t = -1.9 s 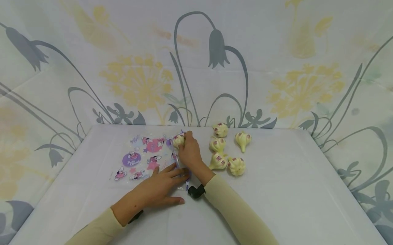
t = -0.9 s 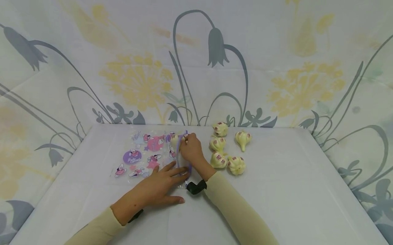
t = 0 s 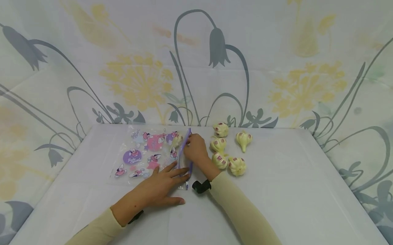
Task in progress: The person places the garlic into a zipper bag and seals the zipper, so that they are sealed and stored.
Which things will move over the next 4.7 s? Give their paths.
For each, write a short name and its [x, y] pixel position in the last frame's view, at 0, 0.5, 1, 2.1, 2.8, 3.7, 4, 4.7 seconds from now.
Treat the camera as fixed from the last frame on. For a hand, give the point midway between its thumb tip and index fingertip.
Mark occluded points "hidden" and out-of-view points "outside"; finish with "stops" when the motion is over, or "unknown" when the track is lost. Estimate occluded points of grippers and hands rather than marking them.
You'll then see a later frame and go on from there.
garlic bulb: [218, 145] [218, 145] hidden [217, 144] [216, 143] [210, 139] [205, 140] [198, 142]
right hand: [189, 146] [192, 138] [205, 128] [217, 141] [217, 139] [211, 137] [208, 138] [201, 142]

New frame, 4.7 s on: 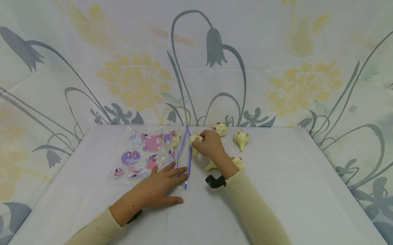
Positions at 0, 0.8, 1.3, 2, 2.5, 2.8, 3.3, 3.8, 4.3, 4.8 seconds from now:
garlic bulb: [196, 142] [191, 143] [189, 143] [182, 142] [177, 141] stops
right hand: [199, 141] [195, 139] [192, 141] [187, 140] [187, 140] [186, 141] [187, 140] [195, 133] [211, 125] [224, 122]

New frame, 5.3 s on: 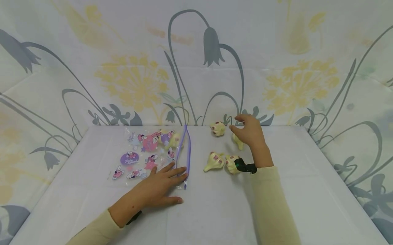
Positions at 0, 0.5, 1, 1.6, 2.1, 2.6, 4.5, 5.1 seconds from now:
garlic bulb: [237, 139] [237, 139] [239, 138] [238, 137] [238, 134] [235, 131] [207, 135] [199, 139]
right hand: [234, 122] [239, 127] [239, 130] [238, 133] [237, 130] [234, 126] [208, 132] [199, 137]

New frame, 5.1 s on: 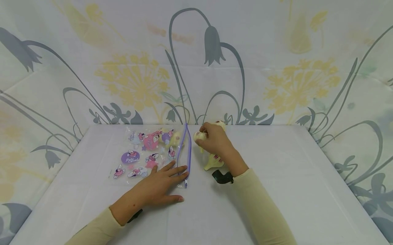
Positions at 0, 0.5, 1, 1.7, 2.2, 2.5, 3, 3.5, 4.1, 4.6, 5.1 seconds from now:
garlic bulb: [200, 138] [195, 143] [190, 147] [186, 147] [186, 146] [184, 145] [180, 142] [178, 141] [176, 141] stops
right hand: [200, 136] [195, 142] [191, 146] [191, 145] [189, 143] [187, 142] [188, 141] [186, 139] [188, 141] [190, 139] [198, 140]

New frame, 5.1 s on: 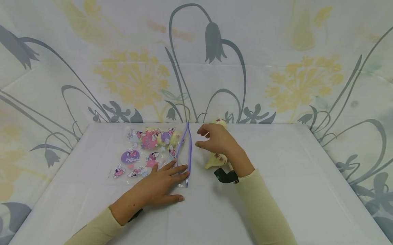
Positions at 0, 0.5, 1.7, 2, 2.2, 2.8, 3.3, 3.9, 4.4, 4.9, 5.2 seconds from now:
garlic bulb: [216, 160] [216, 160] [217, 160] [216, 159] [215, 157] [211, 151] [205, 147] [196, 145] [191, 146] stops
right hand: [199, 139] [210, 144] [217, 158] [217, 157] [217, 156] [211, 149] [205, 145] [197, 143] [193, 145] stops

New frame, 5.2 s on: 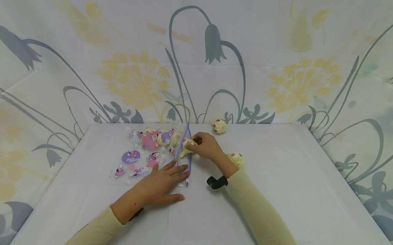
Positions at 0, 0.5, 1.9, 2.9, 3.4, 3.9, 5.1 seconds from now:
garlic bulb: [189, 146] [188, 145] [180, 139] [176, 139] stops
right hand: [191, 143] [191, 142] [190, 139] [185, 142] [185, 143] [187, 142] [210, 141]

